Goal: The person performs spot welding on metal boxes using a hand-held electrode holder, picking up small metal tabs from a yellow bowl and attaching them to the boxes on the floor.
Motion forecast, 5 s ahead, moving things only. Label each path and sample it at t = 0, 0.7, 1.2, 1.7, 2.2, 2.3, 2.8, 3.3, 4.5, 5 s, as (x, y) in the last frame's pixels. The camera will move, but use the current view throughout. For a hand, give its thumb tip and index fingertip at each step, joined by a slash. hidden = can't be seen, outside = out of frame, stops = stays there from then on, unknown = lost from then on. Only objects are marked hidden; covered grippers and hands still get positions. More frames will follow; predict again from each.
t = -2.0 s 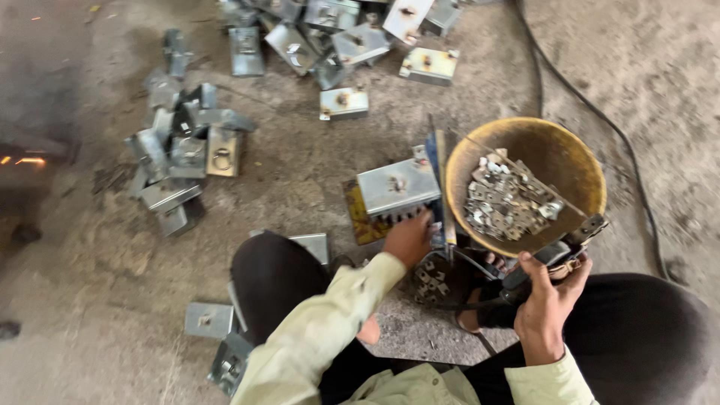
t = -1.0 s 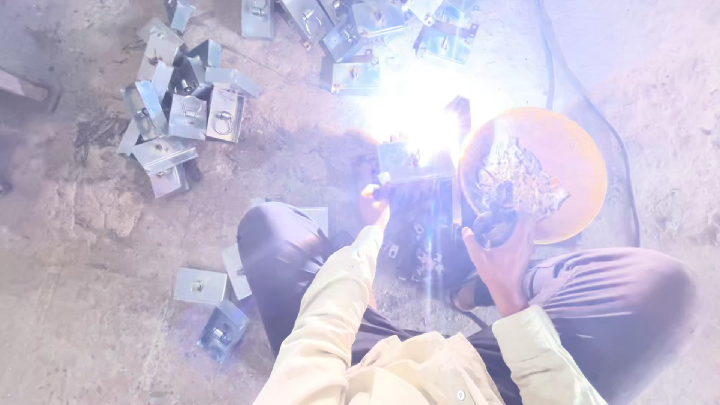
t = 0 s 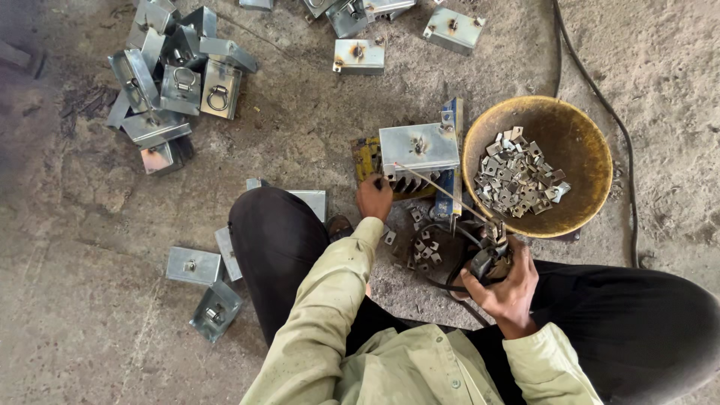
black electrode holder with welding rod: (488, 254) (490, 253) (492, 246) (478, 247) (533, 240) (549, 240) (584, 250) (576, 247) (515, 256) (515, 249)
galvanized metal box: (419, 149) (419, 149) (419, 149) (419, 149) (419, 149) (419, 149) (423, 161) (425, 152) (436, 133) (436, 132)
small metal tab with hole: (389, 170) (385, 165) (388, 168) (391, 171) (394, 174) (394, 175) (401, 192) hidden hidden hidden
left hand: (386, 179)/(382, 177) (384, 178)/(385, 173) (388, 175)/(378, 174) (388, 176)/(383, 175) (387, 178)/(383, 177) (387, 178)/(382, 176) (374, 135)/(370, 142) (396, 171)/(397, 159) (408, 163)/(405, 157) (411, 167)/(408, 157)
right hand: (458, 264)/(467, 267) (467, 265)/(504, 228) (466, 262)/(497, 223) (456, 266)/(486, 232) (497, 252)/(543, 228) (510, 250)/(559, 225) (561, 252)/(594, 238) (551, 250)/(588, 237) (492, 273)/(539, 236) (497, 266)/(535, 229)

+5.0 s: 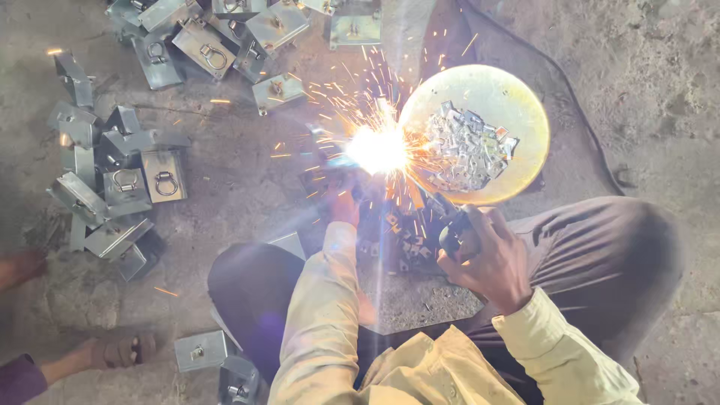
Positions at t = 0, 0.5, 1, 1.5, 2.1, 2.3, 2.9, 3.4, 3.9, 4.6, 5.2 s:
black electrode holder with welding rod: (456, 231) (462, 232) (505, 217) (525, 208) (508, 199) (490, 205) (480, 192) (496, 197) (507, 215) (517, 212) (536, 200)
galvanized metal box: (354, 144) (350, 146) (355, 159) outside hidden hidden hidden hidden hidden hidden hidden
galvanized metal box: hidden hidden hidden hidden hidden (290, 307) (291, 314) (284, 306) (276, 337) (199, 179) (347, 159)
left hand: (353, 180)/(347, 172) (350, 178)/(347, 174) (358, 180)/(357, 179) (199, 10)/outside (255, 340)/(228, 335) (284, 395)/(256, 400) (305, 338)/(283, 335) (283, 315)/(275, 312) (276, 315)/(275, 322) (187, 178)/(184, 178) (305, 167)/(303, 169)
right hand: (446, 253)/(464, 205) (446, 252)/(470, 201) (473, 232)/(520, 197) (493, 226)/(527, 201) (491, 212)/(514, 191) (473, 189)/(486, 176) (472, 175)/(474, 181) (477, 212)/(500, 187) (493, 223)/(509, 199) (499, 220)/(516, 195) (514, 212)/(535, 191)

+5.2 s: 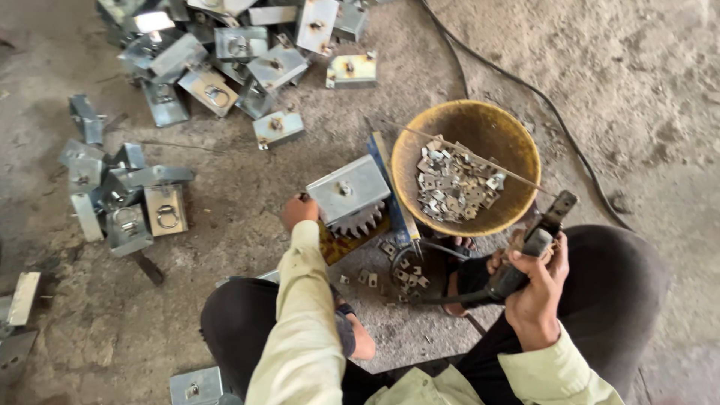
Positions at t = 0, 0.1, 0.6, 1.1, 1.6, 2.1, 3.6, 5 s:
black electrode holder with welding rod: (536, 243) (539, 240) (566, 231) (567, 232) (484, 249) (439, 273) (416, 291) (413, 292)
small metal tab with hole: hidden hidden hidden (427, 183) (332, 233) (335, 226) hidden hidden
left hand: (306, 198)/(304, 199) (308, 201)/(302, 192) (430, 204)/(434, 186) (427, 177)/(431, 175) (336, 238)/(334, 235) (335, 231)/(336, 233) (336, 229)/(319, 226) (339, 228)/(337, 231)
right hand: (514, 255)/(534, 233) (516, 253)/(535, 228) (543, 238)/(562, 215) (546, 240)/(565, 219) (464, 263)/(486, 238) (416, 290)/(446, 256) (404, 313)/(417, 269) (402, 307)/(398, 312)

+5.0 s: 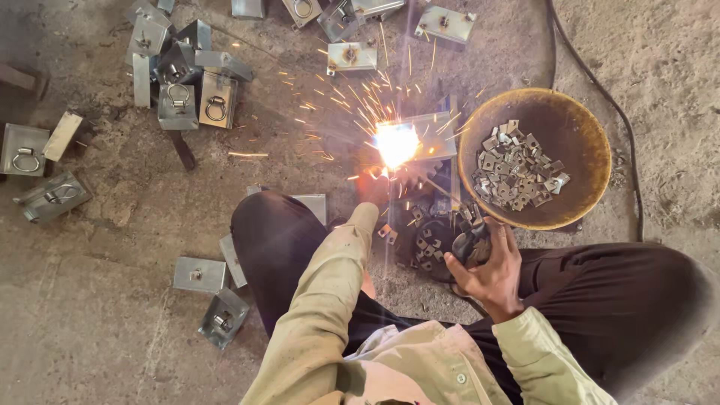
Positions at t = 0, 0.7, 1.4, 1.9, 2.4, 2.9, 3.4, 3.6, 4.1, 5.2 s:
black electrode holder with welding rod: (471, 241) (467, 242) (531, 231) (548, 228) (551, 226) (501, 236) (496, 238) (498, 240) (497, 238) (535, 231)
galvanized metal box: (417, 138) (417, 138) (417, 138) (406, 161) (423, 153) (402, 141) stops
small metal tab with hole: hidden hidden (389, 166) (411, 195) (424, 175) (437, 153) (435, 157) hidden hidden hidden
left hand: (384, 173)/(380, 176) (383, 169)/(381, 170) (380, 161)/(372, 163) (368, 154)/(362, 152) (395, 167)/(398, 160) (398, 176)/(396, 174) (399, 173)/(398, 170) (396, 178)/(391, 168) (398, 172)/(396, 163) (403, 165)/(402, 158)
right hand: (451, 254)/(455, 252) (448, 259)/(466, 231) (501, 237)/(549, 211) (521, 236)/(561, 212) (523, 233)/(567, 210) (480, 250)/(524, 209) (476, 249)/(514, 208) (477, 251)/(513, 213) (476, 250)/(516, 212) (508, 236)/(563, 208)

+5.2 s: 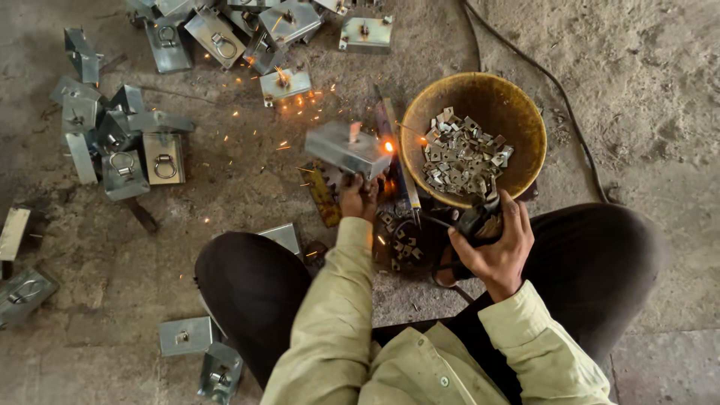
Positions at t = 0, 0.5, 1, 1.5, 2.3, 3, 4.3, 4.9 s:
black electrode holder with welding rod: (479, 218) (508, 204) (528, 200) (545, 199) (570, 190) (465, 209) (414, 244) (410, 243)
galvanized metal box: (348, 150) (373, 137) (383, 141) (362, 149) (353, 151) stops
small metal tab with hole: hidden (400, 115) (405, 116) (380, 117) stops
small metal tab with hole: hidden hidden hidden hidden hidden (299, 206) (333, 186) (334, 185)
left hand: (358, 177)/(355, 170) (383, 157)/(374, 162) (355, 170)/(347, 118) (342, 180)/(324, 134) (441, 149)/(442, 140) (306, 206)/(298, 201) (331, 192)/(328, 194) (330, 191)/(327, 194)
right hand: (456, 229)/(499, 190) (478, 219)/(527, 184) (495, 217)/(543, 181) (512, 209)/(555, 181) (553, 191)/(573, 181) (438, 229)/(477, 194) (398, 265)/(395, 260) (397, 260)/(393, 261)

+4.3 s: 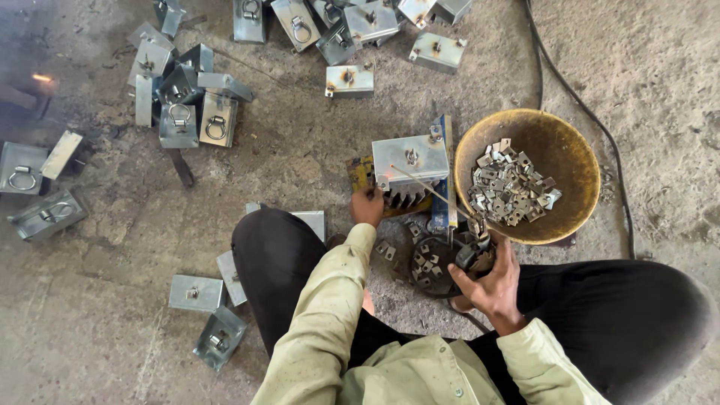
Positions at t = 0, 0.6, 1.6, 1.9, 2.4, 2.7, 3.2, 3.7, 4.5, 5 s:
black electrode holder with welding rod: (474, 252) (467, 251) (468, 246) (469, 244) (467, 250) (461, 251) (547, 242) (533, 241) (564, 240) (568, 235)
galvanized metal box: (411, 160) (411, 160) (411, 160) (411, 160) (411, 160) (411, 160) (411, 160) (414, 166) (427, 214) (415, 134)
small metal tab with hole: (382, 183) (385, 183) hidden hidden hidden hidden (387, 178) (390, 193) (420, 179) (440, 170)
left hand: (380, 189)/(375, 190) (380, 187)/(376, 189) (382, 188)/(380, 188) (382, 188)/(376, 190) (380, 187)/(376, 190) (372, 180)/(370, 183) (379, 174)/(368, 170) (373, 130)/(371, 130) (411, 188)/(410, 186) (385, 167)/(388, 164)
right hand: (450, 270)/(452, 263) (447, 265)/(448, 264) (450, 261)/(479, 221) (451, 260)/(476, 221) (450, 263)/(471, 223) (444, 265)/(473, 228) (560, 227)/(553, 220) (559, 228)/(526, 227) (580, 229)/(558, 229) (577, 225)/(564, 220)

